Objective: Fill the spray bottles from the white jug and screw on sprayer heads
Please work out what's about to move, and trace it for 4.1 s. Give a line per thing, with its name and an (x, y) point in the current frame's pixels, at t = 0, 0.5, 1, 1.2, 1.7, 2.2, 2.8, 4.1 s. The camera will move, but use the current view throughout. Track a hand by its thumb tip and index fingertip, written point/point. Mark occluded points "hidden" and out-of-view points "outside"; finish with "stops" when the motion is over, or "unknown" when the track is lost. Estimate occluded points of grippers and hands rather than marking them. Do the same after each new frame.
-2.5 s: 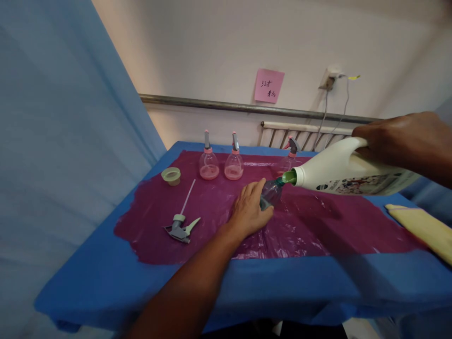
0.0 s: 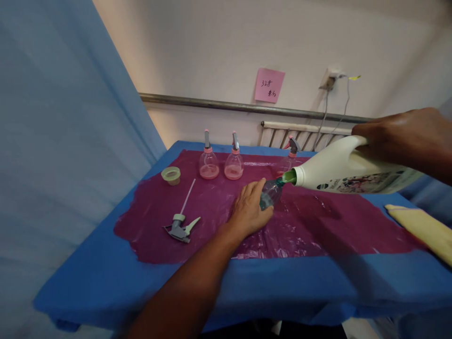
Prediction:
white detergent jug: (352, 169) (352, 169) (352, 168) (351, 168) (350, 167) (351, 168) (350, 170) (330, 177)
teal spray bottle: (270, 194) (271, 194) (271, 194) (270, 193) (270, 193) (270, 193) (270, 194) (261, 195)
left hand: (269, 207)/(266, 180) (268, 207)/(266, 180) (268, 207)/(266, 180) (268, 207)/(265, 180) (267, 207)/(264, 180) (268, 207)/(265, 180) (268, 207)/(265, 180) (264, 207)/(256, 182)
right hand: (359, 148)/(365, 148) (358, 148)/(363, 147) (359, 147)/(365, 146) (358, 148)/(364, 147) (358, 148)/(365, 146) (357, 147)/(363, 146) (356, 150)/(362, 148) (335, 180)/(338, 178)

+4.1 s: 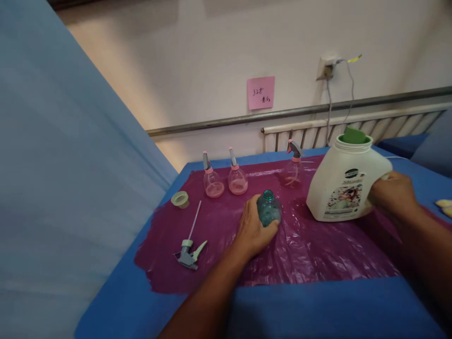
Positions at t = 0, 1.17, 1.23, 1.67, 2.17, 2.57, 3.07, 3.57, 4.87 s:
white detergent jug: (346, 181) (356, 179) stops
teal spray bottle: (268, 209) (275, 211) (275, 211) (278, 211) (274, 210) stops
grey and green sprayer head: (188, 255) (188, 255) (188, 255) (189, 261) (249, 161) (296, 157) (276, 188) (276, 189) (269, 188)
right hand: (356, 181)/(360, 177) (212, 246)/(202, 249) (201, 250)/(191, 252) (190, 252)/(190, 254) (234, 182)/(236, 160) (276, 167)/(285, 154) (268, 196)/(268, 188) (271, 199)/(268, 189) (272, 194)/(271, 174)

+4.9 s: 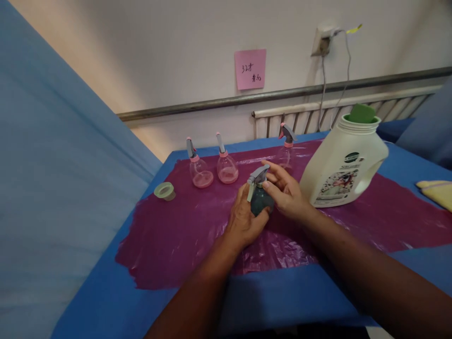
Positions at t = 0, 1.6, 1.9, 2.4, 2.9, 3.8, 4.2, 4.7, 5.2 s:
teal spray bottle: (262, 199) (261, 199) (261, 200) (262, 201) (262, 200) (262, 201) (262, 201) (262, 201) (271, 201)
grey and green sprayer head: (258, 177) (258, 177) (258, 177) (258, 178) (259, 178) (259, 178) (259, 178) (258, 178) (274, 171)
right hand: (261, 183)/(261, 162) (261, 187)/(266, 161) (256, 188)/(265, 164) (259, 188)/(265, 163) (263, 185)/(265, 164) (262, 186)/(264, 162) (261, 189)/(265, 162) (262, 188)/(266, 165) (268, 185)/(272, 170)

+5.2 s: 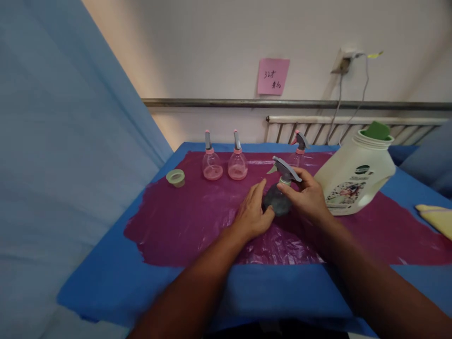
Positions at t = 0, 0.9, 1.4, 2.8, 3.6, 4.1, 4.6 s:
teal spray bottle: (277, 201) (262, 168) (263, 164) stops
grey and green sprayer head: (285, 171) (267, 144) (267, 139) stops
clear pink spray bottle: (295, 160) (295, 160) hidden (271, 198) stops
grey and pink sprayer head: (300, 141) (300, 141) (301, 137) (277, 174) (280, 180) (282, 184) (287, 183)
left hand: (269, 208)/(266, 180) (263, 205)/(270, 191) (267, 206)/(273, 193) (280, 209)/(271, 189) (282, 211)/(276, 186) stops
right hand: (278, 184)/(283, 170) (261, 152)/(265, 149) (290, 143)/(297, 122) (270, 188)/(279, 167) unknown

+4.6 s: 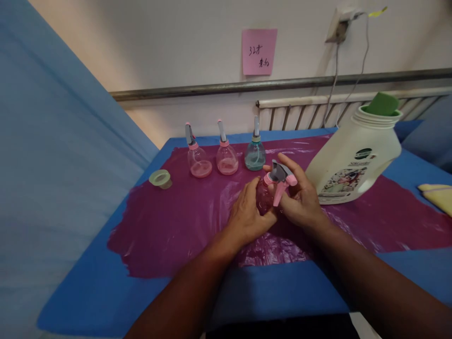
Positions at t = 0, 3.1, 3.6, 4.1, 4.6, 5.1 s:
white detergent jug: (354, 158) (354, 158) (354, 163) (377, 168) (359, 179) (358, 172)
clear pink spray bottle: (266, 195) (259, 188) (260, 188) (261, 189) (263, 188) (266, 189)
grey and pink sprayer head: (280, 177) (164, 235) stops
left hand: (275, 208)/(267, 179) (265, 201)/(249, 171) (267, 200)/(251, 176) (269, 202)/(254, 177) (269, 202)/(255, 175) (269, 204)/(258, 174)
right hand: (267, 188)/(277, 155) (363, 171)/(376, 155) (370, 169)/(368, 169) (403, 166)/(401, 166) (382, 158)/(384, 157) (370, 147)/(378, 141)

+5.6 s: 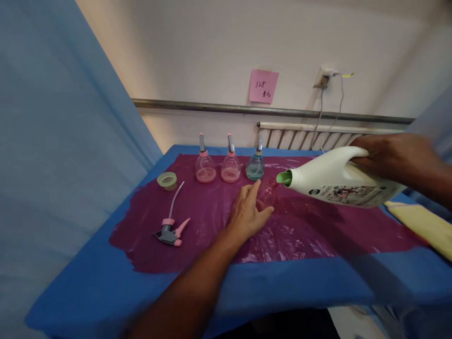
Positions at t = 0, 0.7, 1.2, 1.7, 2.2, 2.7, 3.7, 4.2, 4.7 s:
white detergent jug: (343, 178) (345, 173) (347, 171) (348, 169) stops
right hand: (350, 163)/(354, 155) (355, 152)/(361, 151) (356, 151)/(362, 149) unknown

